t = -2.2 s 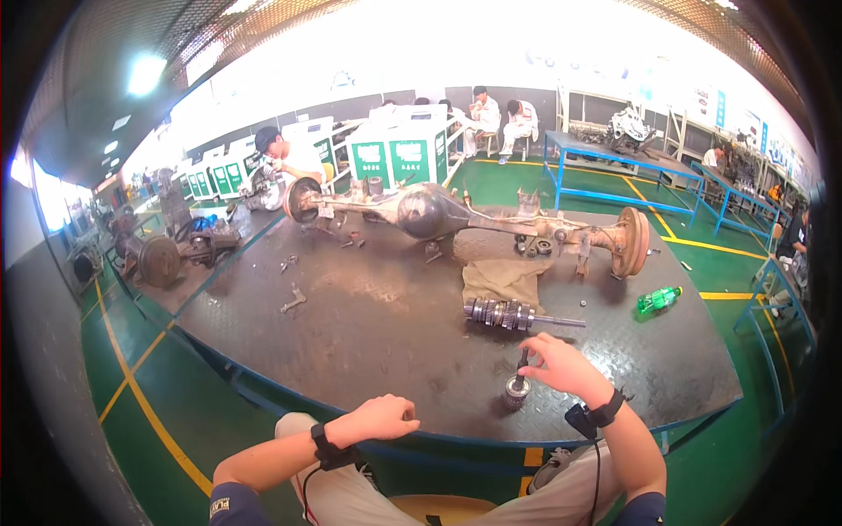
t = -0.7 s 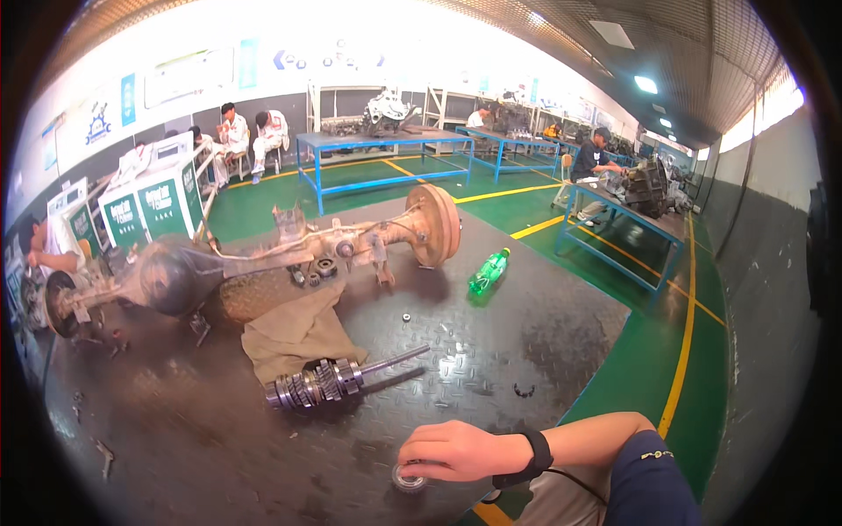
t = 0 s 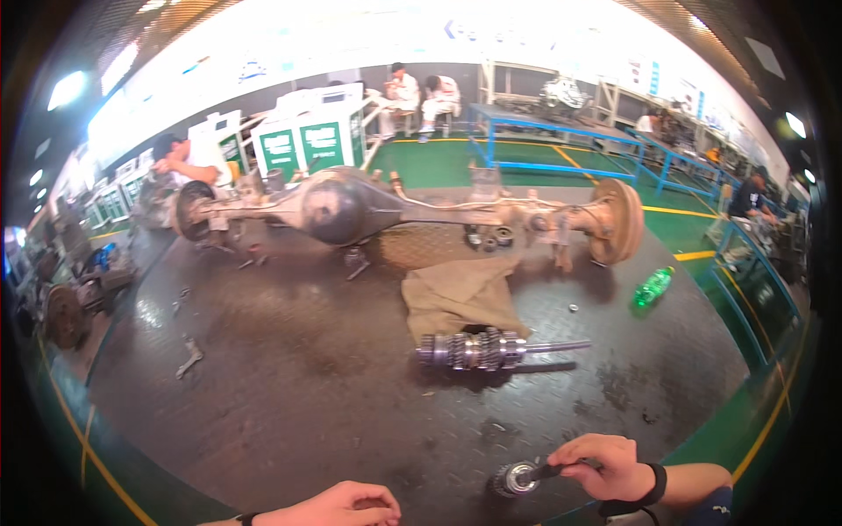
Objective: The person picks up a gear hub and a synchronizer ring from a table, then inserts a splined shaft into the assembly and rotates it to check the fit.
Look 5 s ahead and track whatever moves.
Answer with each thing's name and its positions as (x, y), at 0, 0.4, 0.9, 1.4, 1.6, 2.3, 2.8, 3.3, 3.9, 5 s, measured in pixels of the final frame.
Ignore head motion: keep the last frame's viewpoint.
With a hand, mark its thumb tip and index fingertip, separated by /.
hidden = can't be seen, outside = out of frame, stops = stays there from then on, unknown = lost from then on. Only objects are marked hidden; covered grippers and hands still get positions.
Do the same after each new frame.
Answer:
short splined steel shaft with gear and bearing: (529, 476) (527, 478) (521, 479) (520, 479) (519, 482) (516, 492) (516, 500) (511, 503) (499, 492) (506, 484)
left hand: (392, 517)/(396, 521) (399, 510)/(398, 517) (399, 513)/(398, 518) (409, 520)/(408, 525) (409, 523)/outside (414, 525)/outside (415, 524)/outside (407, 517)/(406, 522) (395, 523)/(396, 524) (391, 516)/(392, 518)
right hand: (557, 471)/(563, 462) (571, 460)/(565, 455) (564, 457)/(563, 446) (558, 459)/(551, 450) (557, 464)/(550, 455) (553, 476)/(545, 469) (554, 492)/(547, 486) (555, 491)/(552, 488) (543, 500)/(537, 488) (563, 468)/(558, 447)

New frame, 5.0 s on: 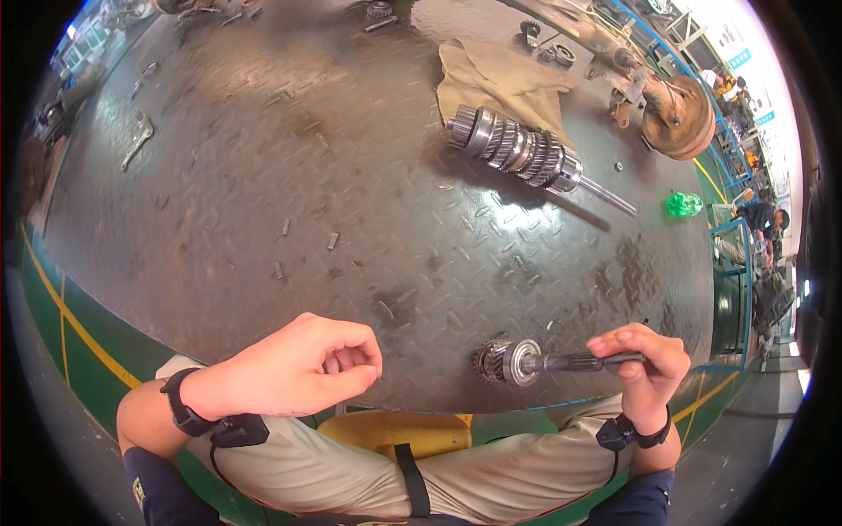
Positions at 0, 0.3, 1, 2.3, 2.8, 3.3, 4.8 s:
short splined steel shaft with gear and bearing: (539, 363) (536, 361) (528, 355) (516, 357) (511, 364) (504, 373) (534, 369)
left hand: (373, 374)/(372, 375) (366, 378)/(372, 377) (375, 379)/(373, 381) (388, 383)/(379, 388) (384, 379)/(379, 385) (379, 377)/(374, 382) (376, 375)/(373, 378)
right hand: (621, 372)/(615, 337) (624, 366)/(619, 325) (621, 334)/(618, 295) (596, 314)/(597, 287) (576, 351)/(585, 334) (567, 408)/(586, 377) (621, 372)/(628, 364)

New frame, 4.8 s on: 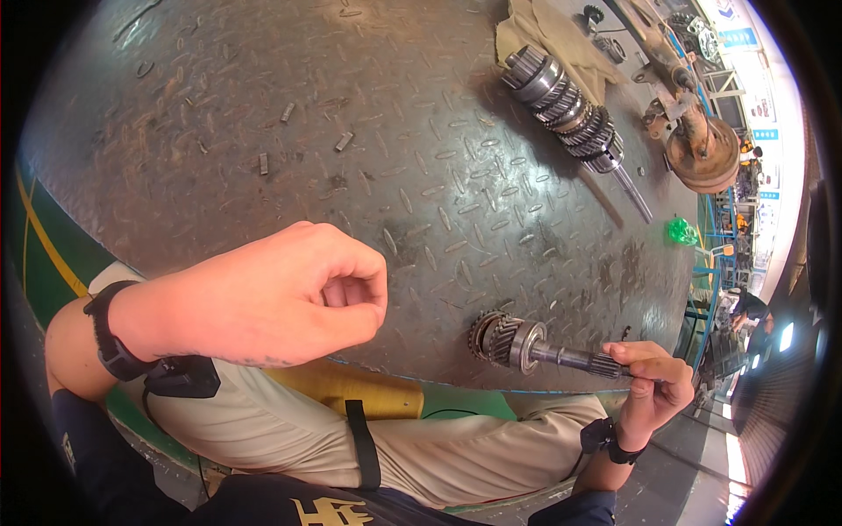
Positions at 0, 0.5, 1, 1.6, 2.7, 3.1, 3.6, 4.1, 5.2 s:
short splined steel shaft with gear and bearing: (542, 351) (543, 344) (542, 338) (545, 339) (549, 375) (556, 380) (539, 351) (547, 335) (543, 340)
left hand: (371, 328)/(363, 330) (361, 331)/(355, 335) (365, 336)/(355, 340) (379, 334)/(370, 334) (388, 339)/(375, 343) (392, 329)/(377, 336) (390, 343)/(380, 348) (372, 356)/(373, 356) (379, 350)/(367, 352)
right hand: (639, 375)/(638, 368) (652, 356)/(644, 338) (654, 331)/(649, 317) (626, 326)/(637, 323) (611, 365)/(615, 362) (609, 383)/(612, 381) (620, 350)/(620, 352) (634, 320)/(634, 316) (636, 325)/(639, 308)

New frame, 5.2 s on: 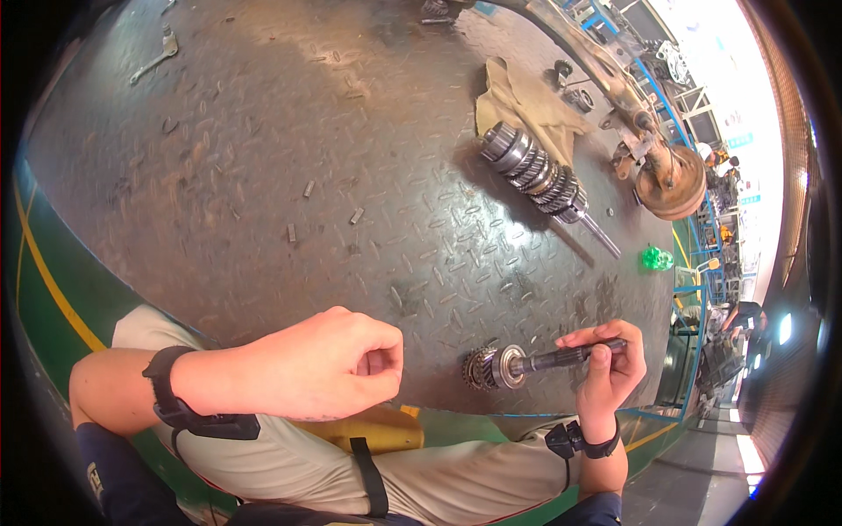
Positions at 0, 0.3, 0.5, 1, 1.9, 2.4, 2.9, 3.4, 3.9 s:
short splined steel shaft with gear and bearing: (524, 364) (521, 363) (521, 364) (519, 362) (508, 371) (507, 376) (509, 382) (505, 392) (514, 389)
right hand: (599, 344)/(601, 331) (597, 342)/(600, 327) (592, 339)/(597, 325) (584, 331)/(589, 316) (559, 348)/(570, 333) (547, 368)/(565, 356) (547, 395)/(568, 386) (526, 443)/(551, 436) (575, 426)/(589, 414)

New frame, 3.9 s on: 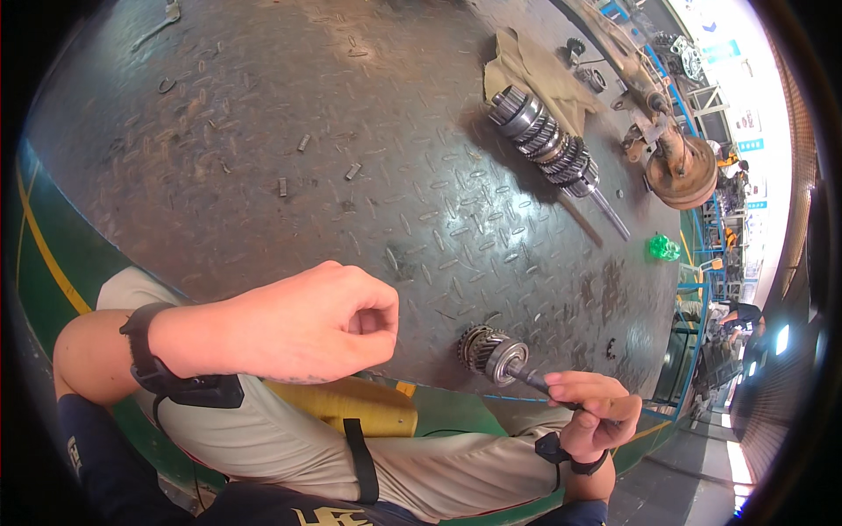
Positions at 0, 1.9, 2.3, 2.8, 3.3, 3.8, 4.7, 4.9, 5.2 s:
short splined steel shaft with gear and bearing: (517, 370) (517, 345) (515, 346) (513, 350) (510, 357) (514, 363) (528, 355) stops
left hand: (389, 346)/(375, 350) (371, 345)/(360, 349) (372, 344)/(360, 350) (371, 343)/(358, 349) (370, 342)/(358, 348) (378, 341)/(368, 347) (384, 342)/(374, 348) unknown
right hand: (581, 414)/(596, 402) (609, 310)/(605, 312) (602, 319)/(604, 321) (595, 339)/(600, 336) (587, 374)/(596, 362) (596, 405)/(606, 381) (627, 348)/(622, 345) (626, 348)/(619, 343) (623, 327)/(615, 327)

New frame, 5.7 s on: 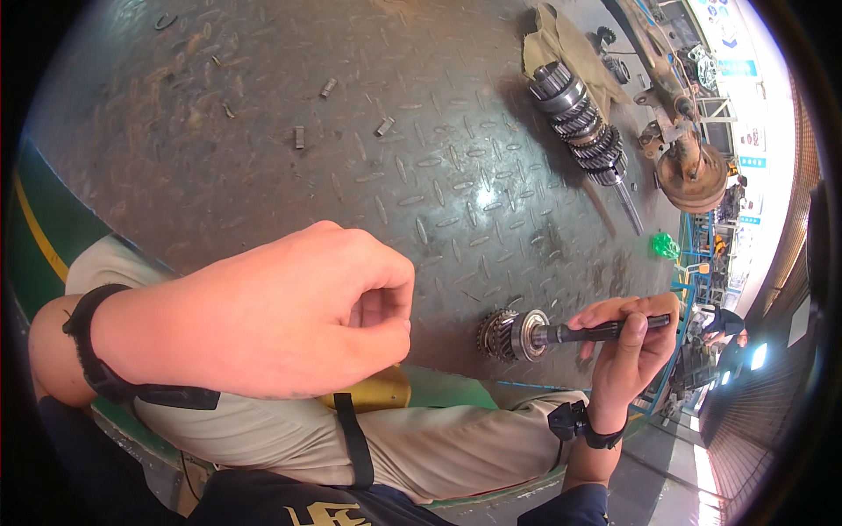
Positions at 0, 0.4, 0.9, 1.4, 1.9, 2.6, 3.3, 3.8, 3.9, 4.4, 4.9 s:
short splined steel shaft with gear and bearing: (546, 335) (542, 336) (526, 350) (525, 362) (531, 363) (541, 363) (548, 346) (548, 340) (548, 339) (543, 335) (538, 334)
left hand: (393, 335)/(379, 340) (401, 339)/(382, 345) (400, 333)/(385, 339) (405, 325)/(391, 332) (413, 323)/(400, 328) (413, 322)/(403, 325) (408, 324)/(399, 329) (392, 327)/(383, 330) (391, 328)/(381, 330) (378, 331)/(371, 332) (371, 324)/(365, 327)
right hand: (645, 312)/(638, 311) (634, 309)/(628, 310) (541, 380)/(566, 377) (542, 441)/(544, 419) (573, 460)/(586, 434) (605, 416)/(616, 409) (650, 362)/(636, 355) (657, 338)/(641, 333) (658, 335)/(642, 329) (651, 320)/(638, 316) (638, 321)/(628, 314)

